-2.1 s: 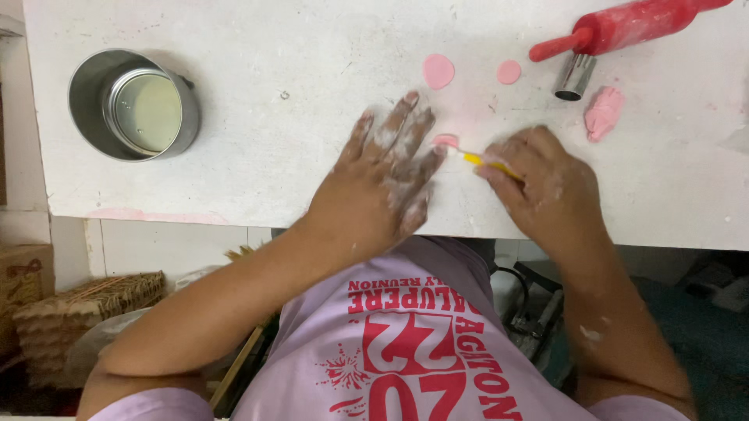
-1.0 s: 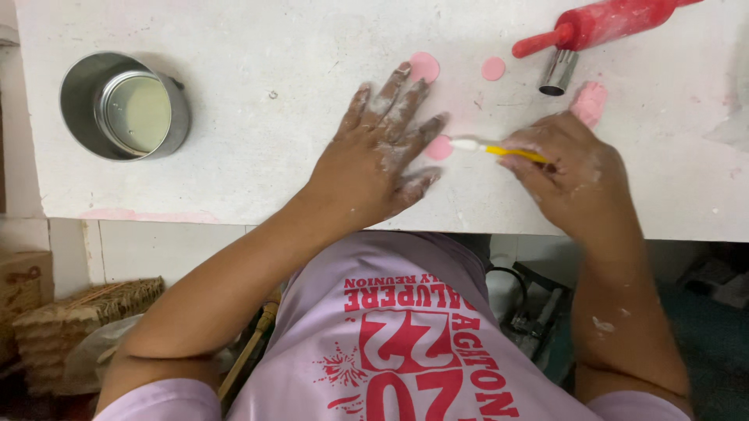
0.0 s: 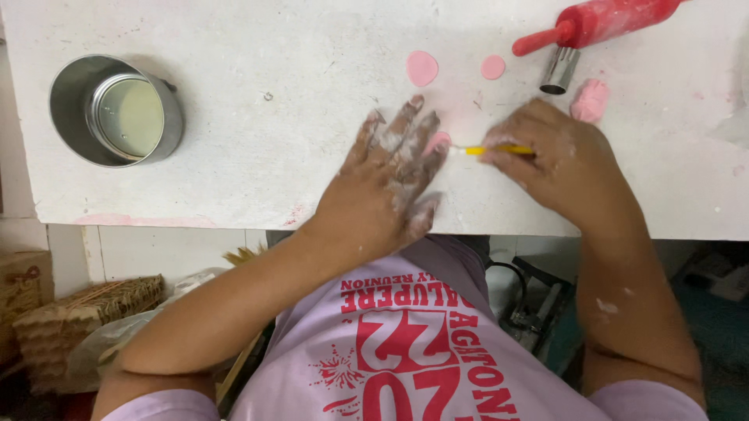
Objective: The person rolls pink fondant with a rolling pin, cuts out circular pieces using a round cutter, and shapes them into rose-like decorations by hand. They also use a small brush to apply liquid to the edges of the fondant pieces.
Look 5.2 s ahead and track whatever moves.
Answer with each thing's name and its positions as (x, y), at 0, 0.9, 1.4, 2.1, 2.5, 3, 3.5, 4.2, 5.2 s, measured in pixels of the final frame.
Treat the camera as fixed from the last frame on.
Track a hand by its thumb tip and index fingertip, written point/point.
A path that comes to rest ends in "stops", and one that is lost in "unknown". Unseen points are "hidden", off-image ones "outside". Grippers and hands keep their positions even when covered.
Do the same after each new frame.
yellow modeling tool with white tip: (489, 150) (499, 169) (482, 165) (485, 114) (485, 114) (484, 130) (474, 132) (472, 127) (498, 142)
flat pink fondant disc: (439, 144) (447, 159) (449, 158) (405, 129) (381, 109) (351, 84) stops
flat pink fondant disc: (493, 67) (493, 67) (493, 67) (492, 68) (444, 119) (441, 120) (444, 114) (445, 114) (451, 138)
small metal round cutter: (559, 70) (559, 70) (559, 70) (570, 58) (579, 71) stops
left hand: (437, 203)/(448, 141) (426, 191)/(432, 134) (423, 181)/(432, 126) (403, 154)/(435, 122) (384, 135)/(399, 92) (397, 159)/(434, 105) (417, 165)/(442, 111) (409, 158)/(444, 107) (416, 160)/(458, 114)
right hand: (483, 158)/(489, 146) (504, 174)/(498, 158) (487, 165)/(491, 154) (495, 117)/(480, 71) (471, 161)/(450, 113) (490, 140)/(494, 118) (476, 141)/(482, 118) (477, 131)/(483, 117) (498, 148)/(501, 136)

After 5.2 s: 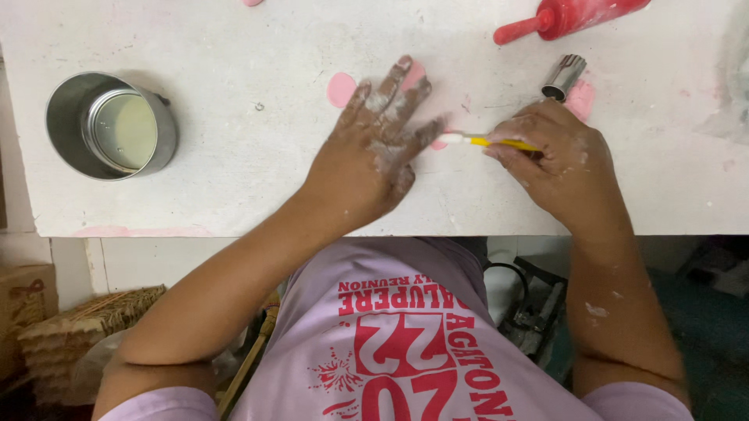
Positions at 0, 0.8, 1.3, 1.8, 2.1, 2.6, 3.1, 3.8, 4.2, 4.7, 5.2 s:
yellow modeling tool with white tip: (487, 141) (483, 136) (512, 139) (483, 150) (478, 137) (495, 122) (510, 108) hidden hidden hidden (465, 107)
flat pink fondant disc: (342, 90) (342, 90) (342, 90) (342, 90) (342, 90) (342, 90) (346, 100) (353, 114) (349, 112) (360, 118) (360, 118)
flat pink fondant disc: (440, 139) (439, 135) (444, 146) (445, 151) (442, 148) (442, 140) (426, 129) stops
flat pink fondant disc: (412, 76) (412, 76) (412, 76) (412, 76) (412, 76) (412, 76) (412, 76) (412, 76) (401, 85) (401, 95) (401, 95)
left hand: (407, 162)/(445, 115) (415, 176)/(451, 131) (426, 196)/(431, 141) (434, 184)/(453, 126) (420, 173)/(445, 116) (441, 179)/(459, 123) (398, 130)/(425, 77) (364, 132)/(368, 90) (348, 129)/(345, 91) (328, 150)/(293, 92) (162, 168)/(113, 118)
right hand: (487, 148)/(490, 136) (489, 143)/(486, 126) (517, 147)/(520, 127) (492, 154)/(493, 138) (490, 139)/(486, 128) (503, 131)/(501, 115) (515, 119)/(517, 102) (414, 100)/(429, 65) (402, 100)/(400, 65) (425, 104)/(415, 58) (421, 101)/(415, 58)

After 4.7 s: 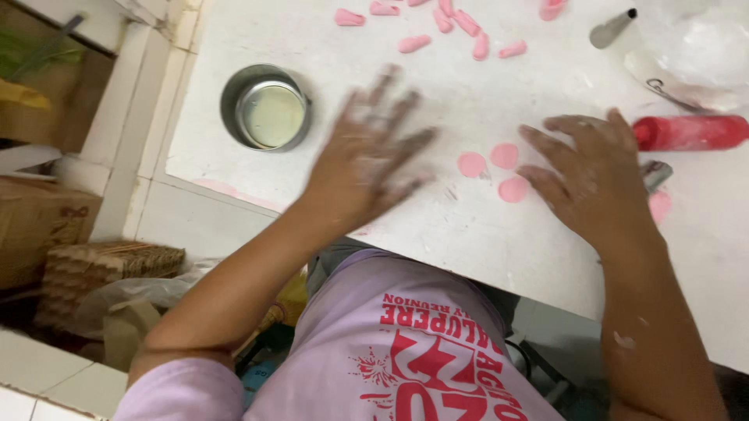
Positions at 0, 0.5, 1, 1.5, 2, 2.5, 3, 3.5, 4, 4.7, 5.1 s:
left hand: (433, 180)/(438, 128) (297, 151)/(272, 102) (453, 228)/(461, 156) (464, 219)/(476, 157) (467, 220)/(477, 161) (307, 143)/(284, 100) (473, 219)/(491, 144) (496, 215)/(516, 159) (497, 209)/(522, 157) (477, 212)/(499, 155) (307, 149)/(280, 111)
right hand: (526, 169)/(529, 130) (524, 165)/(532, 130) (503, 182)/(488, 168) (501, 187)/(484, 170) (500, 186)/(478, 164) (555, 169)/(539, 145) (546, 175)/(524, 157) (549, 177)/(524, 158) (543, 178)/(521, 157) (547, 175)/(524, 155) (565, 188)/(540, 173)

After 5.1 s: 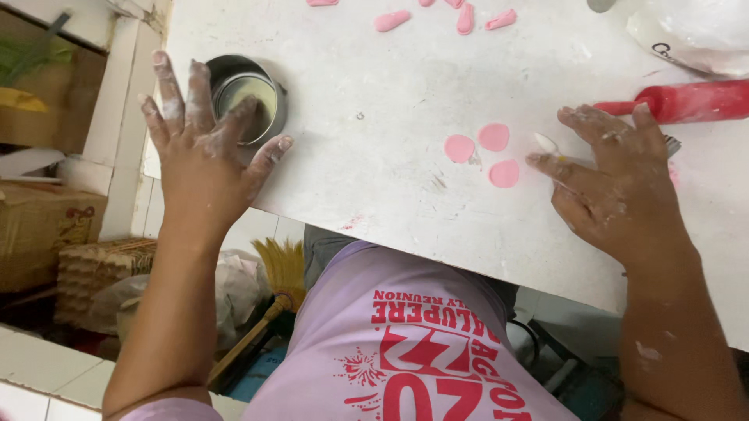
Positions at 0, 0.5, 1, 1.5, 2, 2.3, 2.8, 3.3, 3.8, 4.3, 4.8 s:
left hand: (286, 143)/(257, 103) (498, 246)/(516, 175) (508, 234)/(518, 167) (288, 126)/(264, 87) (476, 249)/(496, 176) (512, 241)/(524, 171) (502, 247)/(517, 188) (505, 242)/(518, 186) (510, 239)/(532, 168) (522, 183)/(562, 173) (463, 8)/(440, 10)
right hand: (562, 172)/(535, 158) (559, 189)/(526, 176) (562, 187)/(526, 173) (553, 183)/(529, 170) (555, 187)/(523, 174) (559, 186)/(526, 174) (559, 185)/(527, 176) (555, 184)/(524, 173) (570, 166)/(551, 151) (579, 158)/(542, 84) (566, 93)/(574, 87)

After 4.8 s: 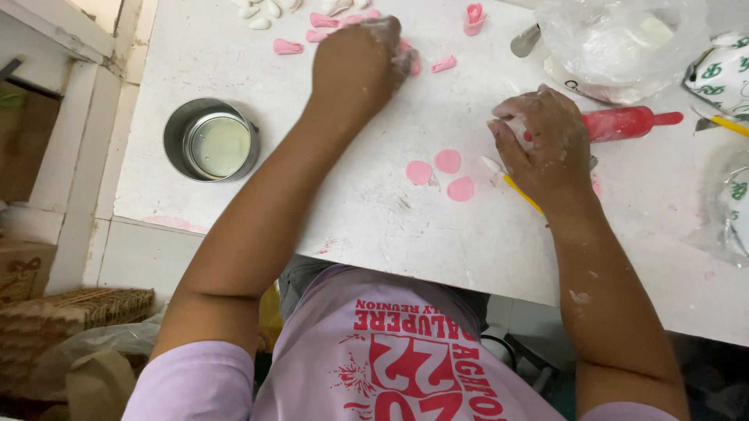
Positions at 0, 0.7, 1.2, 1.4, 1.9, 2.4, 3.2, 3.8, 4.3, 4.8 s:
flat pink fondant disc: (447, 161) (447, 161) (447, 161) (447, 161) (447, 161) (447, 161) (446, 166) (476, 135) (479, 141) (478, 144)
pink fondant rosebud: (409, 39) (419, 31) (501, 117) (501, 118) (484, 120) (463, 72) (464, 79) (474, 113) (483, 134) (482, 134)
left hand: (406, 53)/(387, 55) (402, 41)/(413, 26) (484, 117)/(486, 109) (477, 119)/(480, 117) (449, 138)/(469, 121) (457, 82)/(455, 80) (461, 86)/(458, 84) (464, 121)/(466, 110) (471, 137)/(475, 126) (472, 136)/(468, 127)
right hand: (496, 119)/(501, 114) (486, 131)/(488, 106) (486, 131)/(503, 95) (488, 131)/(496, 110) (473, 145)/(483, 105) (442, 178)/(449, 147) (448, 163)/(455, 156) (487, 135)/(494, 130) (482, 125)/(482, 121) (483, 126)/(483, 121)

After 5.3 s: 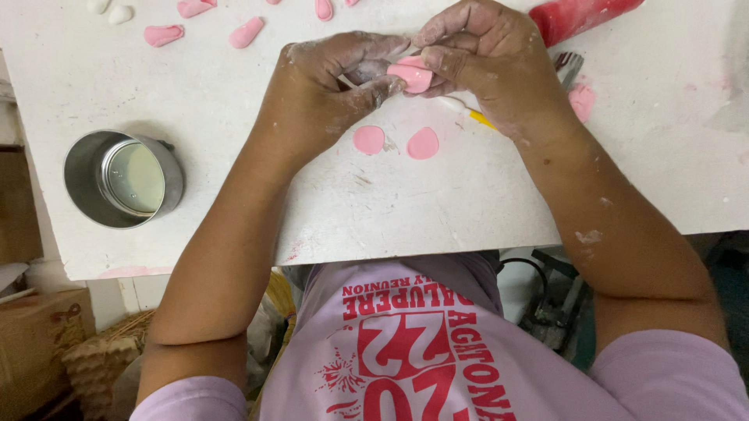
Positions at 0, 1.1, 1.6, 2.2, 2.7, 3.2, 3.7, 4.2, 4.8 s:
flat pink fondant disc: (414, 78) (430, 41) (425, 49) (419, 50) (414, 43) (400, 37) (404, 39) (423, 34) (427, 38)
pink fondant rosebud: (407, 71) (417, 41) (421, 51) (415, 52) (412, 43) (398, 35) (402, 36) (420, 34) (424, 41)
left hand: (399, 82)/(410, 44) (398, 58)/(399, 43) (414, 79)/(409, 54) (417, 79)/(404, 52) (412, 73)/(404, 51) (396, 56)/(391, 54) (398, 58)/(393, 51) (415, 61)/(398, 34) (420, 63)/(413, 23)
right hand: (421, 58)/(428, 39) (423, 74)/(424, 34) (436, 68)/(446, 39) (438, 62)/(439, 42) (435, 54)/(438, 39) (430, 47)/(432, 47) (432, 42)/(431, 35) (429, 57)/(430, 40) (440, 46)/(443, 38)

